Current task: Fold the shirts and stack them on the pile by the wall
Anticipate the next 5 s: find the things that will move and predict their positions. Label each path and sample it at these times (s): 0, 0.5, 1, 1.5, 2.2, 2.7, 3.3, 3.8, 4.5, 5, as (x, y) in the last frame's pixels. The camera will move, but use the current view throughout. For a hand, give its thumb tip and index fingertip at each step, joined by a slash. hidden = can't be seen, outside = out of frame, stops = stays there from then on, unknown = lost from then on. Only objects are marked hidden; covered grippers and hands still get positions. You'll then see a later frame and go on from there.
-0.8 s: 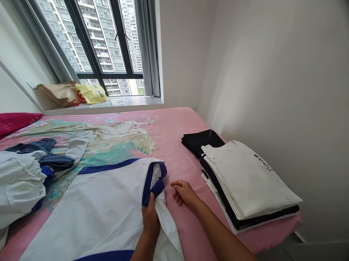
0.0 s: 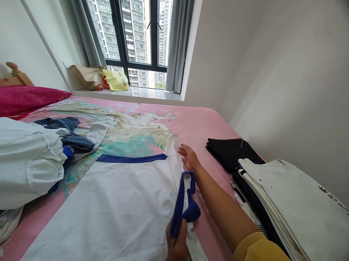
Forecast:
white polo shirt with blue trim: (120, 214) (128, 210) (135, 205) (136, 208) (137, 224) (132, 223) (132, 227) (132, 227) (132, 226) (129, 222)
left hand: (183, 227)/(182, 216) (207, 238)/(199, 207) (215, 240)/(212, 214) (216, 240)/(215, 213) (149, 231)/(150, 216) (97, 251)/(96, 224) outside outside outside outside
right hand: (184, 146)/(181, 148) (186, 147)/(187, 148) (189, 153)/(191, 155) (197, 152)/(199, 155) (223, 192)/(217, 184) (206, 200)/(202, 188) outside outside outside (227, 201)/(221, 200)

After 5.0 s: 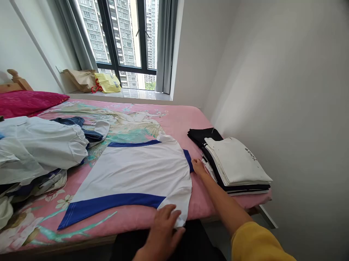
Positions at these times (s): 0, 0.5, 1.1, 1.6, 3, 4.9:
white polo shirt with blue trim: (136, 174) (135, 174) (155, 179) (156, 181) (155, 181) (157, 177)
left hand: (179, 227)/(180, 212) (182, 207)/(187, 204) (215, 220)/(219, 212) (94, 245)/(88, 246) (93, 243)/(104, 224) (103, 214)/(109, 205)
right hand: (193, 159)/(191, 161) (184, 150)/(184, 150) (195, 154)/(194, 149) (217, 223)/(219, 218) (210, 235)/(206, 228) (206, 170)/(202, 164)

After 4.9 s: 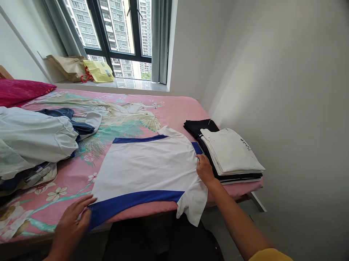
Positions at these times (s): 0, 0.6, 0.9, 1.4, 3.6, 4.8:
white polo shirt with blue trim: (150, 169) (150, 169) (149, 168) (150, 170) (145, 156) (144, 168)
left hand: (93, 207)/(99, 197) (103, 196)/(98, 185) (126, 197)/(126, 183) (89, 234)/(92, 218) (100, 178)/(99, 183) unknown
right hand: (200, 161)/(196, 156) (194, 160)/(193, 154) (181, 186)/(183, 172) (207, 213)/(208, 208) (198, 166)/(198, 163) (204, 187)/(203, 182)

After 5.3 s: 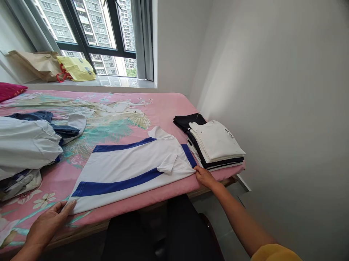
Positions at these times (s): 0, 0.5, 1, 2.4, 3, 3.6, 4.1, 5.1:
right hand: (197, 174)/(193, 173) (193, 171)/(194, 175) (187, 175)/(187, 174) (168, 171)/(164, 166) (168, 154)/(168, 152) (170, 147)/(170, 145) (176, 177)/(174, 168) (193, 169)/(195, 173)

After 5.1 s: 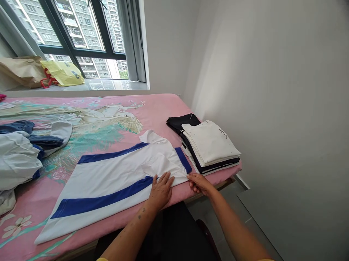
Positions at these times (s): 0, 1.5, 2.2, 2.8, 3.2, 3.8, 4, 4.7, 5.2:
white polo shirt with blue trim: (124, 175) (123, 178) (122, 186) (122, 187) (121, 185) (127, 187) (125, 187) (123, 190) (123, 190)
left hand: (170, 188)/(175, 178) (44, 252)/(61, 229) outside/(51, 242) (85, 225)/(87, 208) (133, 185)/(138, 175) (125, 180)/(125, 169) (104, 172)/(105, 165) (81, 170)/(84, 169) (80, 170)/(83, 169)
right hand: (187, 176)/(190, 180) (183, 191)/(171, 183) (183, 196)/(173, 190) (159, 175)/(157, 168) (160, 163)/(160, 161) (149, 176)/(148, 167) (146, 170)/(144, 164) (154, 141)/(155, 138) (150, 138)/(149, 137)

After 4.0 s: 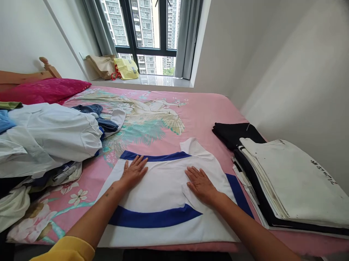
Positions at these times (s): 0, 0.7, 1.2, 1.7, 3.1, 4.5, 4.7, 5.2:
white polo shirt with blue trim: (164, 191) (159, 191) (159, 192) (160, 192) (159, 208) (164, 200) (163, 201) (158, 205)
left hand: (146, 167)/(147, 158) (127, 156)/(130, 156) (127, 156)/(129, 156) (127, 157)/(129, 156) (96, 201)/(106, 191) (149, 182)/(150, 170) (149, 182)/(149, 169) (200, 216)/(206, 201)
right hand: (189, 181)/(186, 171) (198, 145)/(199, 141) (195, 141)/(193, 139) (194, 138)/(194, 137) (213, 217)/(214, 214) (180, 185)/(182, 174) (198, 189)/(196, 179) (231, 222)/(231, 217)

